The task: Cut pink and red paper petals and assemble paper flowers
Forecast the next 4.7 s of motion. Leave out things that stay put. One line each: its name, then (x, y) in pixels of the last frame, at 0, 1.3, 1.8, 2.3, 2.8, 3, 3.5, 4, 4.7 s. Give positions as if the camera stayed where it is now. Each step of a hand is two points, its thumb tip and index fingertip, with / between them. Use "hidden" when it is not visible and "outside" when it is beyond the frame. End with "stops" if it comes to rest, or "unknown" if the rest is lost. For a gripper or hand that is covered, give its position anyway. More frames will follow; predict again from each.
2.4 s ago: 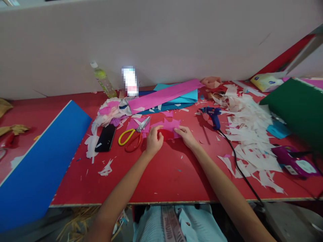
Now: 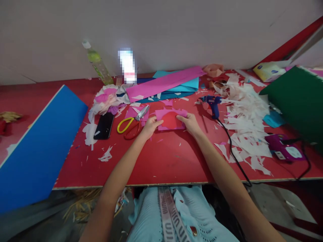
folded pink paper: (170, 119) (172, 127) (172, 126) stops
red paper petal template: (170, 120) (173, 127) (172, 126) stops
right hand: (176, 117)/(175, 116) (178, 126)/(177, 126) stops

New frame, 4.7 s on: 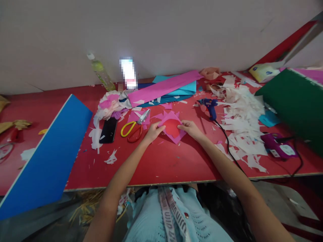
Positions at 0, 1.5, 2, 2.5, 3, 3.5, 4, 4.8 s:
scissors with yellow and red handles: (137, 124) (138, 126) (150, 126) (151, 127) (156, 129) stops
folded pink paper: (172, 127) (169, 126) (174, 121) stops
red paper petal template: (172, 128) (169, 126) (173, 120) stops
left hand: (167, 127)/(166, 128) (139, 131)/(134, 132) (146, 133)/(147, 127) (145, 136)/(146, 132) (149, 138)/(152, 131) (150, 137)/(152, 131) (151, 136)/(150, 132) (151, 136)/(150, 134)
right hand: (178, 127)/(179, 129) (173, 125)/(174, 127) (176, 121)/(176, 121) (180, 120)/(180, 119) stops

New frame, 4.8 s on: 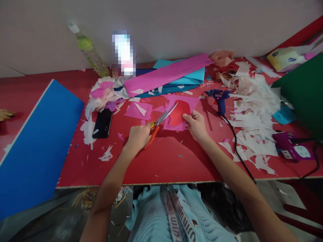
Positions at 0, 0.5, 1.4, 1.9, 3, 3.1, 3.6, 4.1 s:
scissors with yellow and red handles: (156, 124) (155, 124) (142, 129) (146, 133) (147, 133) (147, 133) (146, 134) (143, 122)
folded pink paper: (180, 114) (179, 114) (181, 128) (178, 130) (180, 130) (179, 130) (181, 129) (174, 121)
red paper petal template: (179, 113) (178, 113) (179, 127) (177, 130) (178, 130) (178, 130) (179, 129) (172, 119)
left hand: (150, 131)/(149, 129) (150, 130)/(149, 128) (132, 132)/(136, 125) (138, 136)/(143, 129) (139, 136)/(139, 133) (139, 136)/(138, 134) (138, 136)/(139, 133) (138, 131)/(139, 127)
right hand: (183, 115)/(183, 114) (182, 116)/(183, 115) (185, 120)/(192, 118) (182, 123)/(186, 122) (183, 123)/(188, 121) (183, 123)/(187, 121) (183, 122)/(190, 120) (178, 118)/(178, 118)

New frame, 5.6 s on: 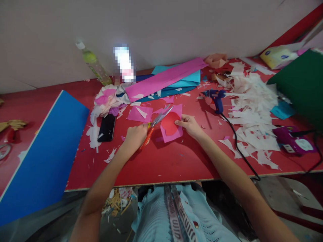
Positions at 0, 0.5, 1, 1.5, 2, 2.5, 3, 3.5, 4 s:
red paper petal template: (171, 124) (170, 124) (170, 125) (170, 126) (171, 128) stops
left hand: (146, 133)/(146, 129) (145, 133)/(145, 130) (145, 134)/(145, 131) (145, 134)/(144, 132) (145, 137)/(142, 135) (144, 137)/(142, 135) (147, 134)/(145, 132) stops
right hand: (174, 122)/(174, 121) (174, 123)/(173, 122) (174, 123)/(174, 123) (174, 124)/(173, 124) (174, 127)/(171, 124) (174, 127)/(173, 126) (174, 128)/(173, 128) stops

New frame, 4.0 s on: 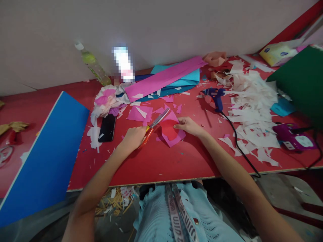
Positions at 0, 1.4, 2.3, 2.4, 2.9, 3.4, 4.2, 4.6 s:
scissors with yellow and red handles: (151, 128) (139, 124) stops
folded pink paper: (172, 129) (170, 132) (168, 132) (168, 132) (168, 133) (164, 126) stops
red paper petal template: (170, 129) (167, 131) (165, 131) (165, 131) (166, 133) (163, 126) (164, 124) (164, 123)
left hand: (146, 134)/(145, 132) (157, 125)/(161, 125) (156, 127)/(159, 125) (157, 127)/(158, 125) (158, 130)/(160, 127) (155, 125)/(155, 126) stops
right hand: (173, 127)/(174, 128) (170, 129)/(171, 129) (168, 129)/(170, 129) (168, 129)/(169, 129) (168, 129)/(173, 129) (169, 126)/(167, 124) (170, 124)/(170, 125) (170, 124)/(170, 125)

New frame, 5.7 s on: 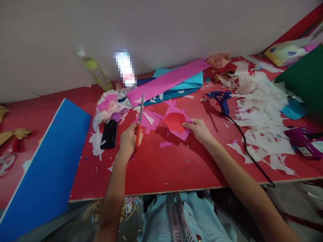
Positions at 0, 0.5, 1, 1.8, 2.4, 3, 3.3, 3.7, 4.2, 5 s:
scissors with yellow and red handles: (139, 126) (152, 132) (154, 134) stops
folded pink paper: (176, 123) (178, 123) (177, 123) (178, 123) (178, 124) (177, 127) (176, 127) (176, 128) (176, 130) (176, 132)
red paper petal template: (175, 122) (176, 123) (176, 124) (177, 124) (177, 124) (175, 127) (175, 127) (175, 128) (174, 129) (175, 132)
left hand: (140, 131)/(140, 128) (148, 139)/(149, 130) (150, 140)/(151, 131) (151, 139)/(151, 134) (150, 139)/(149, 134) (151, 139)/(149, 132) (151, 139)/(150, 132) (150, 138)/(149, 135) stops
right hand: (182, 124)/(183, 126) (182, 125)/(185, 128) (183, 126)/(183, 127) (182, 126)/(184, 128) (182, 125)/(183, 126) (181, 127)/(181, 128) (180, 128)/(181, 129) (181, 127)/(181, 128) (180, 129)/(180, 129) (180, 130)/(180, 132)

